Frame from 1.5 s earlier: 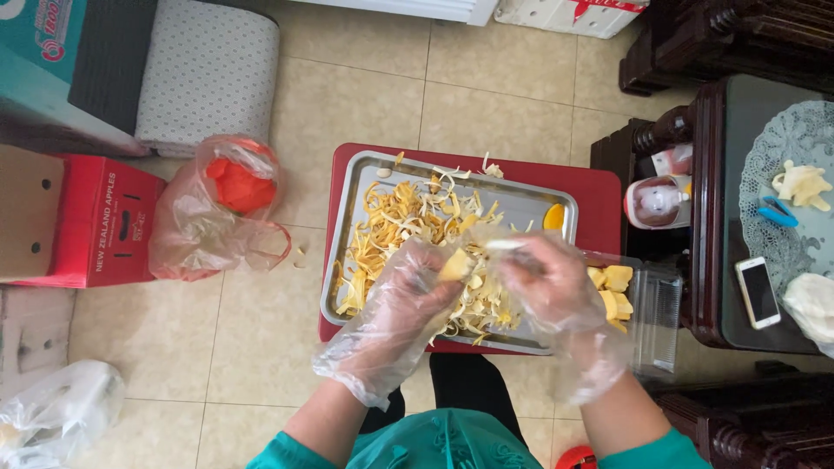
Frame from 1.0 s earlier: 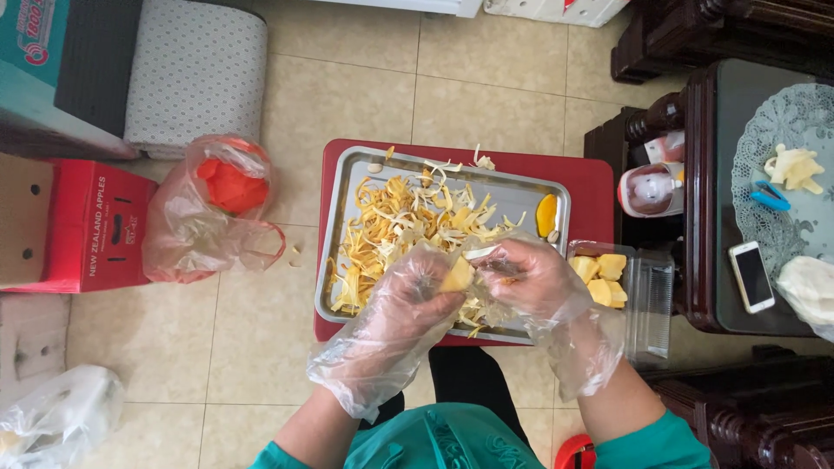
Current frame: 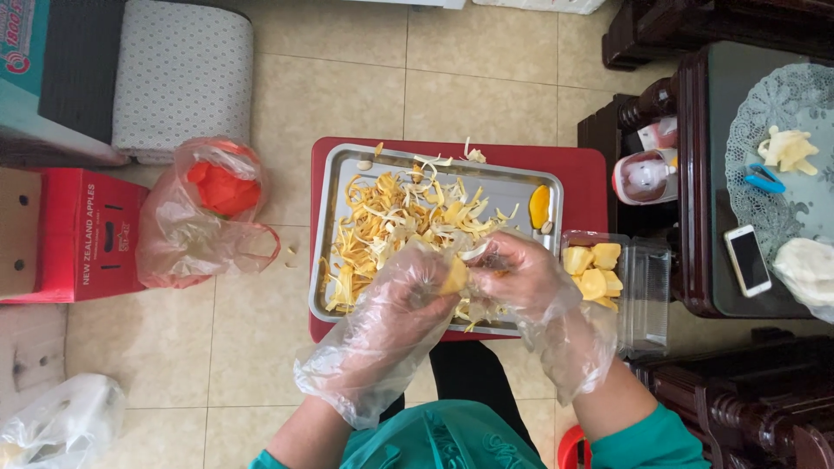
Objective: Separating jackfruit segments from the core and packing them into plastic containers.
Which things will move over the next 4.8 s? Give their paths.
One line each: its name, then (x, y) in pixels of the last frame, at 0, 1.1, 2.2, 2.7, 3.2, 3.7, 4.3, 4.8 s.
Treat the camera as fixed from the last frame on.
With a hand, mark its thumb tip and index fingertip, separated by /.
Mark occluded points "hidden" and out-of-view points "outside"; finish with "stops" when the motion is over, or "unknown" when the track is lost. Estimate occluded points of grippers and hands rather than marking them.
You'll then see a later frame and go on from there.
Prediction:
yellow jackfruit segment: (453, 276) (388, 237) (516, 335) (556, 355) (578, 339) (607, 333) hidden hidden
left hand: (459, 294)/(448, 286) (373, 248)/(372, 243) (513, 342)/(513, 345) (520, 345)/(524, 352) (523, 324)/(526, 345) (476, 407)/(488, 388) (440, 381)/(441, 366) (428, 371)/(429, 349)
right hand: (477, 281)/(469, 259) (469, 235)/(465, 228) (530, 351)/(524, 333) (562, 368)/(564, 350) (590, 347)/(588, 348) (624, 332)/(627, 341) (562, 299)/(560, 275) (458, 274)/(445, 244)

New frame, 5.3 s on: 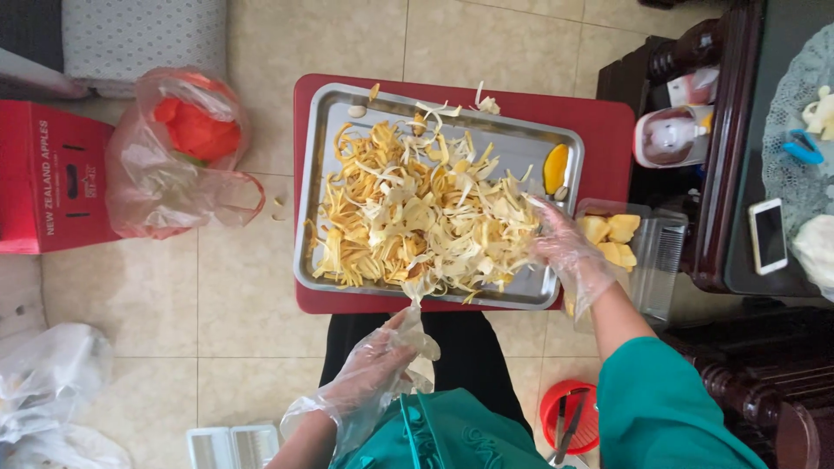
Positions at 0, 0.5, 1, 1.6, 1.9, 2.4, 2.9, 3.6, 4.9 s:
bunch of pale jackfruit fibre strands: (511, 221) (482, 210) (530, 212) (534, 215) (526, 212) (522, 219) (507, 208) (514, 211) (514, 211)
left hand: (417, 342)/(413, 312) (421, 336)/(418, 305) (420, 333)/(415, 307) (418, 327)/(409, 299) (422, 328)/(410, 300) (422, 335)/(411, 302) (400, 333)/(400, 304) (382, 272)/(418, 273) (408, 211)/(400, 219)
right hand: (532, 248)/(528, 199) (475, 261)/(469, 202) (537, 234)/(541, 201) (541, 226)/(544, 212) (524, 230)/(526, 216) (358, 208)/(374, 196) (513, 254)/(496, 205) (459, 245)/(457, 230) (477, 310)/(462, 286)

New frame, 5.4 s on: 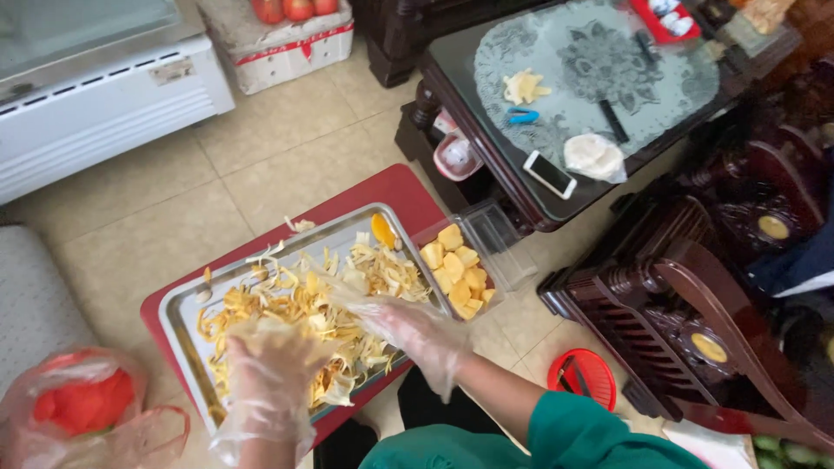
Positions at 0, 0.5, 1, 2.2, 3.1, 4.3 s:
left hand: (309, 343)/(267, 364) (270, 380)/(305, 337) (215, 381)/(287, 339) (266, 424)/(256, 393) (298, 392)/(292, 374) (329, 383)/(309, 368)
right hand: (423, 349)/(371, 297) (297, 348)/(281, 322) (295, 361)/(287, 293) (336, 318)/(330, 256) (347, 290)/(323, 242) (412, 277)/(366, 282)

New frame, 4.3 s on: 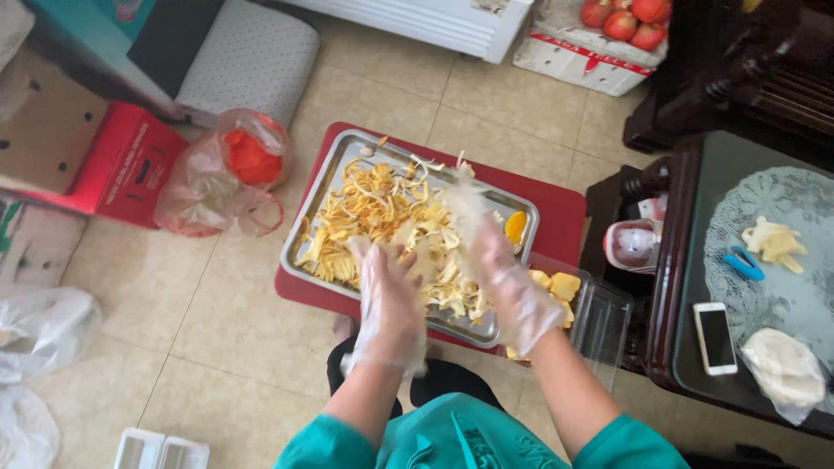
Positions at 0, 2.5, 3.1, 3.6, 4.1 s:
left hand: (395, 249)/(390, 234) (329, 103)/(375, 111) (322, 62)/(411, 111) (375, 137)/(386, 121) (361, 126)/(401, 135)
right hand: (509, 269)/(474, 236) (317, 257)/(337, 244) (389, 108)/(408, 52) (348, 225)/(360, 221) (370, 254)/(374, 231)

